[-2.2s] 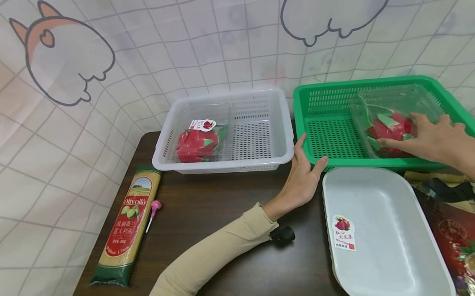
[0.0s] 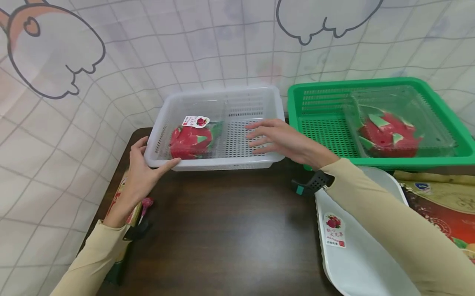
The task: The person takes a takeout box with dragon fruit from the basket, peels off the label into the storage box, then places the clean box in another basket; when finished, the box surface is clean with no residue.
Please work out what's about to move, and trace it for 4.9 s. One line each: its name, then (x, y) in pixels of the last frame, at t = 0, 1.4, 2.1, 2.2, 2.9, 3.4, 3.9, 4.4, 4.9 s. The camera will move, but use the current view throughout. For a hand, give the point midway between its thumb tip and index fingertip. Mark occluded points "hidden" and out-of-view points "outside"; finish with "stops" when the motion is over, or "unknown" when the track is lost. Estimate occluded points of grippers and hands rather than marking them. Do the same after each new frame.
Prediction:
clear plastic box with dragon fruit: (194, 132) (194, 132) (194, 129) (195, 128) (195, 128) (196, 128) (195, 128) (199, 126) (215, 109)
dragon fruit label sticker: (196, 122) (196, 122) (192, 119) (191, 118) (191, 118) (191, 118) (191, 119) (195, 115) (212, 93)
right hand: (248, 132) (226, 129) (224, 124) (224, 124) (221, 123) (215, 119) (213, 119) (219, 115) (239, 97)

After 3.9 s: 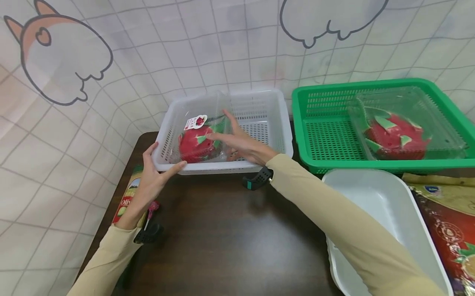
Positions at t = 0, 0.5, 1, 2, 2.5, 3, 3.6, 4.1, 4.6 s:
clear plastic box with dragon fruit: (200, 132) (203, 130) (219, 113) (245, 189) (269, 223) (256, 224) (265, 232) (264, 236) (256, 230)
dragon fruit label sticker: (196, 123) (200, 119) (217, 97) (236, 170) (258, 210) (246, 212) (258, 219) (254, 221) (247, 214)
left hand: (171, 153) (171, 153) (171, 153) (169, 152) (165, 152) (201, 168) (219, 184) (216, 187) (207, 191)
right hand: (217, 122) (223, 119) (243, 101) (274, 151) (293, 181) (280, 181) (285, 182) (295, 175) (298, 187)

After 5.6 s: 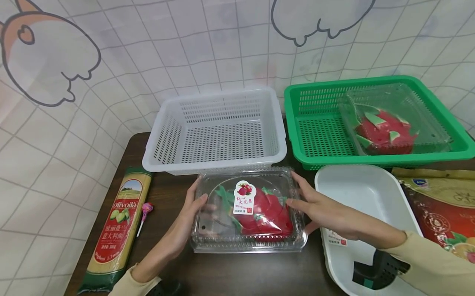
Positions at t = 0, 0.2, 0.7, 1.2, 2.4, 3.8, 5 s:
left hand: (205, 183) (206, 181) (207, 180) (204, 183) (231, 199) stops
right hand: (286, 185) (287, 184) (286, 179) (286, 178) (286, 178) (247, 176) (241, 185)

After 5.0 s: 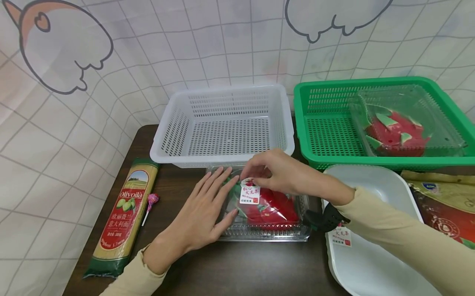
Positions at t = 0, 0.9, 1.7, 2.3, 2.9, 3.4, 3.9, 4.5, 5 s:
dragon fruit label sticker: (250, 192) (269, 224) (371, 217) (370, 213) (370, 215) (370, 214) (371, 216) hidden hidden
right hand: (246, 180) (269, 215) (362, 208) (358, 205) (356, 206) (357, 202) (360, 211) (322, 199) (297, 189)

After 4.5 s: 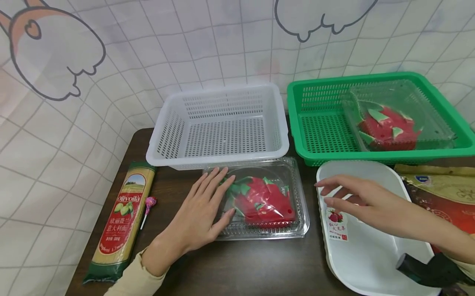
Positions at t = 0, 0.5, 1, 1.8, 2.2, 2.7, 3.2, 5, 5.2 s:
clear plastic box with dragon fruit: (255, 198) (255, 198) (255, 198) (253, 200) (251, 201) (253, 208) (253, 198) hidden (346, 146)
left hand: (234, 192) (235, 193) (217, 186) (209, 185) (205, 183) (203, 187) (197, 181) (221, 157) (233, 160)
right hand: (318, 196) (293, 187) (293, 188) (293, 190) (292, 193) (299, 197) (319, 166) unknown

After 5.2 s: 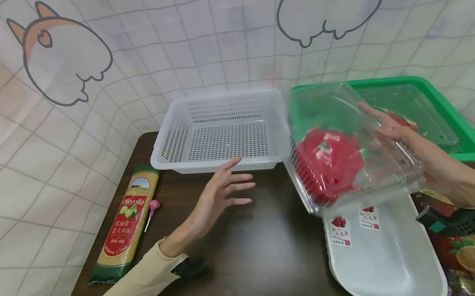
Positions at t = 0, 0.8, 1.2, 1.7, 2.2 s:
clear plastic box with dragon fruit: (349, 150) (351, 106) (343, 112) (342, 118) hidden
left hand: (237, 164) (307, 149) (308, 142) (307, 142) unknown
right hand: (363, 114) (383, 92) (370, 92) (363, 91) unknown

